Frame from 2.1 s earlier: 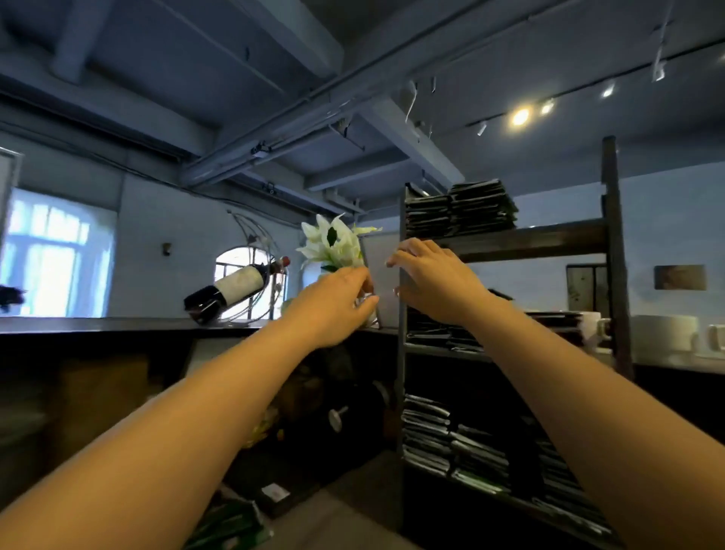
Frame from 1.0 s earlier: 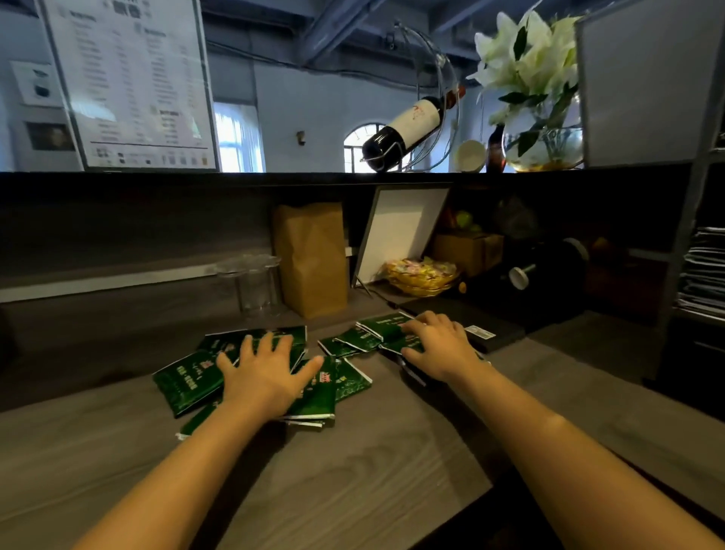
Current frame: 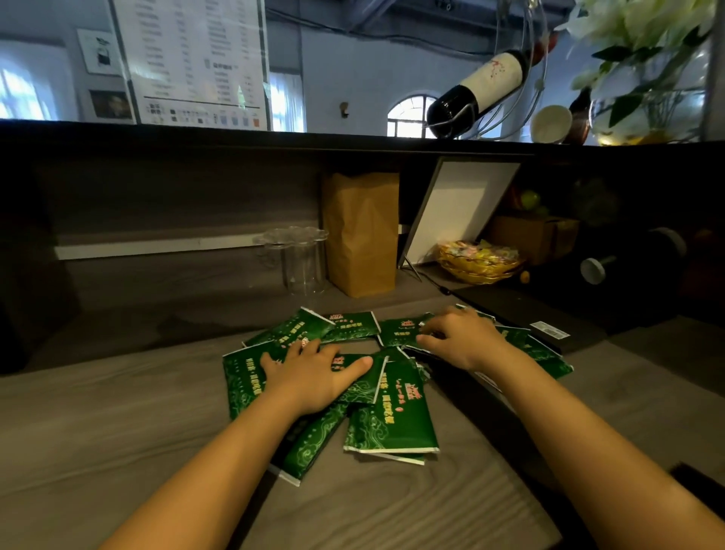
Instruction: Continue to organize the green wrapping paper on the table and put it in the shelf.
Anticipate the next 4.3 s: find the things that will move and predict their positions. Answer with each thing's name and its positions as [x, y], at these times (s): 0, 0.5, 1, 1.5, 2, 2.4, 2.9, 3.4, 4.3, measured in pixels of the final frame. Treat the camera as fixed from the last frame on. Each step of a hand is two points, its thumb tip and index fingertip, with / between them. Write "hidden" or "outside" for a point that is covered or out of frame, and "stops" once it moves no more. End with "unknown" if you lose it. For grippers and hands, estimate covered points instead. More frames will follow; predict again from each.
stack of green paper packets: [340, 378] [370, 390] [340, 342] [296, 357] [323, 365] [268, 339] [253, 352] [250, 348] [266, 350]
green paper packet: [393, 408] [434, 402] [421, 322] [355, 348] [351, 356] hidden hidden hidden hidden
green paper packet: [308, 440] [331, 457] [331, 457] [331, 457] [331, 457] [331, 457] [325, 453] [339, 457] [268, 350]
green paper packet: [249, 378] [248, 437] stops
left hand: [370, 361]/[340, 345] [383, 369]/[367, 356] [334, 307]/[318, 314] [286, 327]/[291, 334] [316, 341]/[293, 327] [250, 321]/[259, 314] [239, 333]/[253, 331] [236, 334]/[248, 335] [256, 324]/[250, 326]
right hand: [411, 335]/[418, 332] [420, 383]/[413, 335] [420, 294]/[431, 261] [348, 317]/[358, 277] [341, 306]/[321, 310] [349, 365]/[343, 364] [346, 430]/[326, 379] [346, 418]/[320, 402] [294, 348]/[316, 356]

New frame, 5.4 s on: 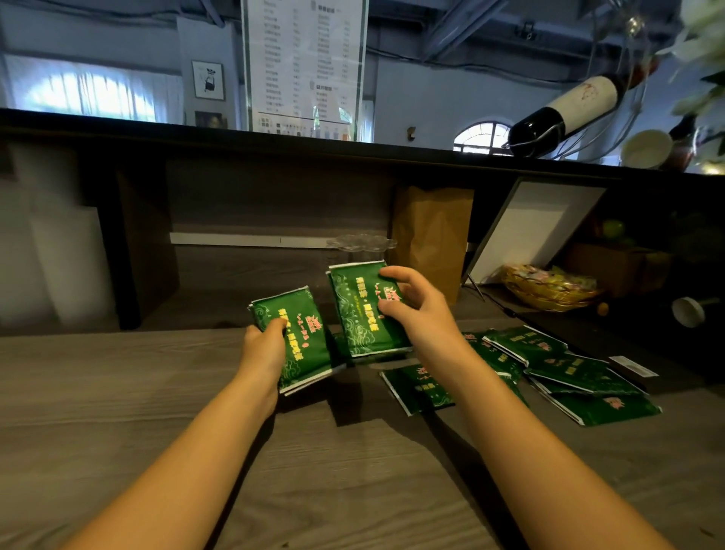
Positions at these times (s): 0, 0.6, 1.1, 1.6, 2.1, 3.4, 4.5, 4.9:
stack of green paper packets: [294, 339] [329, 341] [325, 347] [315, 345] [342, 349] [355, 362] [335, 345] [303, 334]
green paper packet: [368, 310] [331, 341] [328, 346] [317, 344] hidden hidden hidden hidden
green paper packet: [417, 388] [417, 388] [419, 385] [405, 313] [354, 346] [359, 364] hidden hidden
green paper packet: [510, 437] [510, 437] [510, 437] [510, 437] [510, 437] [523, 424] [340, 332] [301, 319]
green paper packet: [392, 342] [392, 342] [392, 342] [392, 342] [392, 342] [392, 342] [392, 342] [369, 343]
left hand: [296, 308]/[290, 318] [329, 316]/[323, 321] [323, 323]/[323, 325] [313, 324]/[308, 323] [317, 308]/[342, 321] [353, 332]/[349, 335] [334, 310]/[323, 320] [290, 301]/[283, 317]
right hand: [373, 306]/[370, 276] [428, 337]/[402, 316] [434, 388]/[404, 355] [418, 288]/[417, 289] [367, 323]/[369, 306] [466, 391]/[482, 376] [372, 310]/[372, 313] [384, 341]/[378, 321]

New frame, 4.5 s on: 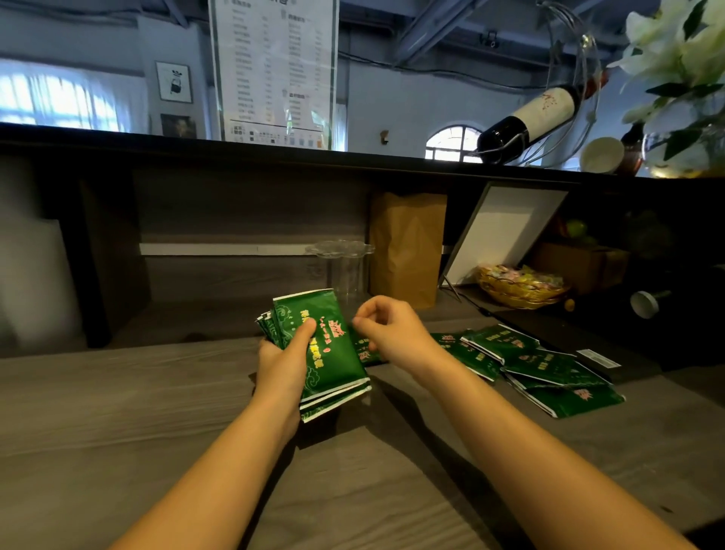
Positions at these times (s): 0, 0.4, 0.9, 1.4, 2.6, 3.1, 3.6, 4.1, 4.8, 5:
stack of green paper packets: [317, 354] [285, 344] [271, 345] [300, 353] [289, 350] [297, 351] [306, 352] [337, 359] [368, 367] [391, 379]
green paper packet: [323, 344] [286, 336] [275, 339] [306, 347] hidden hidden hidden hidden hidden hidden
green paper packet: [367, 349] [351, 349] [373, 378] [352, 325] [290, 339] [303, 342] [315, 346] hidden hidden hidden
green paper packet: [391, 333] [391, 333] [391, 333] hidden [365, 334] [369, 342] [395, 331] [359, 354] [379, 372] [400, 380]
left hand: [315, 319]/[304, 329] [270, 312]/[263, 328] [264, 314]/[255, 331] [300, 319]/[267, 331] [278, 320]/[265, 332] [291, 318]/[271, 330] [304, 321]/[284, 323] [312, 319]/[311, 324] [374, 339]/[348, 330] [395, 347]/[371, 344]
right hand: [353, 317]/[353, 320] [366, 346]/[359, 327] [372, 374]/[381, 344] [350, 325]/[359, 321] [388, 338]/[378, 325] [384, 348]/[380, 328] [389, 310]/[392, 315] [364, 345]/[374, 352] [436, 332]/[436, 326] [456, 350]/[470, 328]

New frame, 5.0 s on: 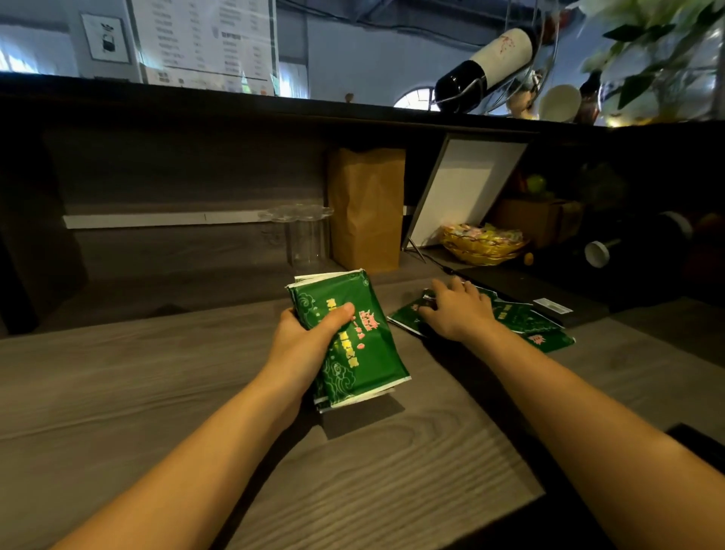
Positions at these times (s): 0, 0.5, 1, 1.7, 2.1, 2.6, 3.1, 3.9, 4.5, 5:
stack of green paper packets: [349, 339] [338, 334] [322, 333] [312, 332] [311, 329] [307, 326] [295, 325] [293, 324] [317, 324] [325, 330]
green paper packet: [352, 337] [341, 331] [329, 329] hidden hidden hidden hidden hidden hidden hidden
green paper packet: [459, 304] [432, 304] [414, 316] [330, 328] [323, 326] [321, 325] [312, 322] hidden hidden hidden
green paper packet: hidden hidden hidden [436, 310] [436, 310] [406, 319] [397, 288] [317, 314] [336, 318] [339, 338]
green paper packet: hidden hidden hidden hidden hidden hidden hidden [426, 314] [416, 316] [408, 342]
left hand: [351, 306]/[328, 305] [339, 300]/[319, 303] [328, 296]/[302, 301] [313, 279]/[277, 294] [315, 287]/[280, 288] [311, 285]/[276, 284] [306, 284]/[259, 280] [315, 288]/[263, 286] [315, 297]/[283, 278] [324, 322]/[297, 270]
right hand: [418, 307]/[433, 285] [399, 318]/[408, 308] [410, 318]/[418, 274] [330, 321]/[329, 260] [398, 290]/[391, 272] [408, 320]/[404, 298] [390, 294]/[402, 247] [329, 331]/[310, 290] [422, 318]/[404, 302] [415, 343]/[396, 318]

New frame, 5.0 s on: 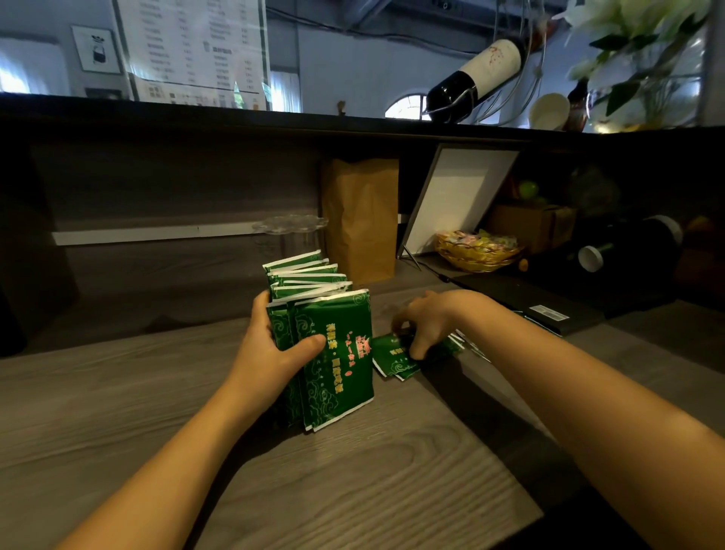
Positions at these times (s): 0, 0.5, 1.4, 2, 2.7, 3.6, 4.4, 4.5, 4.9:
stack of green paper packets: [322, 346] [334, 351] [343, 351] [364, 353] [405, 352] [390, 324] [388, 327] [388, 326] [401, 328]
green paper packet: [406, 354] [425, 304] [353, 364] [373, 370] [414, 359] [396, 323] hidden hidden hidden
green paper packet: [502, 327] [502, 327] [502, 327] [502, 327] [502, 327] [494, 297] [397, 321] [397, 323] [414, 324]
green paper packet: hidden hidden hidden hidden hidden hidden [547, 337] [547, 337] [496, 343]
left hand: [321, 338]/[292, 286] [330, 338]/[305, 302] [368, 345]/[307, 291] [389, 352]/[344, 291] [417, 338]/[387, 298] [399, 290]/[366, 308] [402, 304]/[354, 302] [400, 303]/[353, 302] [408, 308]/[358, 289]
right hand: [413, 355]/[393, 329] [443, 297]/[429, 285] [357, 367]/[362, 344] [412, 271]/[365, 289] [455, 281]/[439, 282] [522, 294]/[531, 263] [428, 333]/[420, 297] [451, 311]/[433, 292] [512, 331]/[488, 313]

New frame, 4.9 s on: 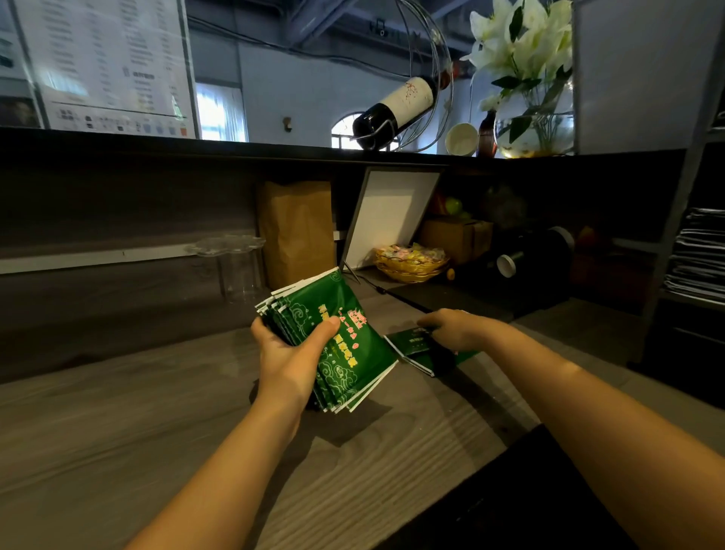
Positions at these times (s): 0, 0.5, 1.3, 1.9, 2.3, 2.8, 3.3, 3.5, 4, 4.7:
stack of green paper packets: [328, 340] [318, 341] [324, 348] [332, 351] [332, 350] [323, 348] [324, 348] [332, 356] [350, 364] [350, 368]
green paper packet: [421, 347] [425, 330] [357, 345] [351, 361] [353, 357] [347, 346] hidden hidden hidden hidden
green paper packet: [448, 358] [448, 358] [448, 358] [443, 355] [451, 344] [389, 326] [370, 351] [362, 371] [366, 377] [356, 383]
left hand: [332, 322]/[287, 307] [327, 324]/[273, 301] [351, 332]/[256, 290] [361, 349]/[279, 287] [348, 346]/[277, 292] [350, 326]/[250, 300] [367, 335]/[257, 289] [364, 356]/[270, 288] [363, 368]/[314, 298] [370, 366]/[329, 304]
right hand: [434, 335]/[415, 320] [420, 316]/[424, 310] [357, 332]/[356, 328] [439, 349]/[410, 335] [434, 341]/[420, 322] [364, 318]/[382, 320] [357, 335]/[364, 291] [351, 347]/[347, 310] [370, 272]/[330, 293] [376, 289]/[337, 307]

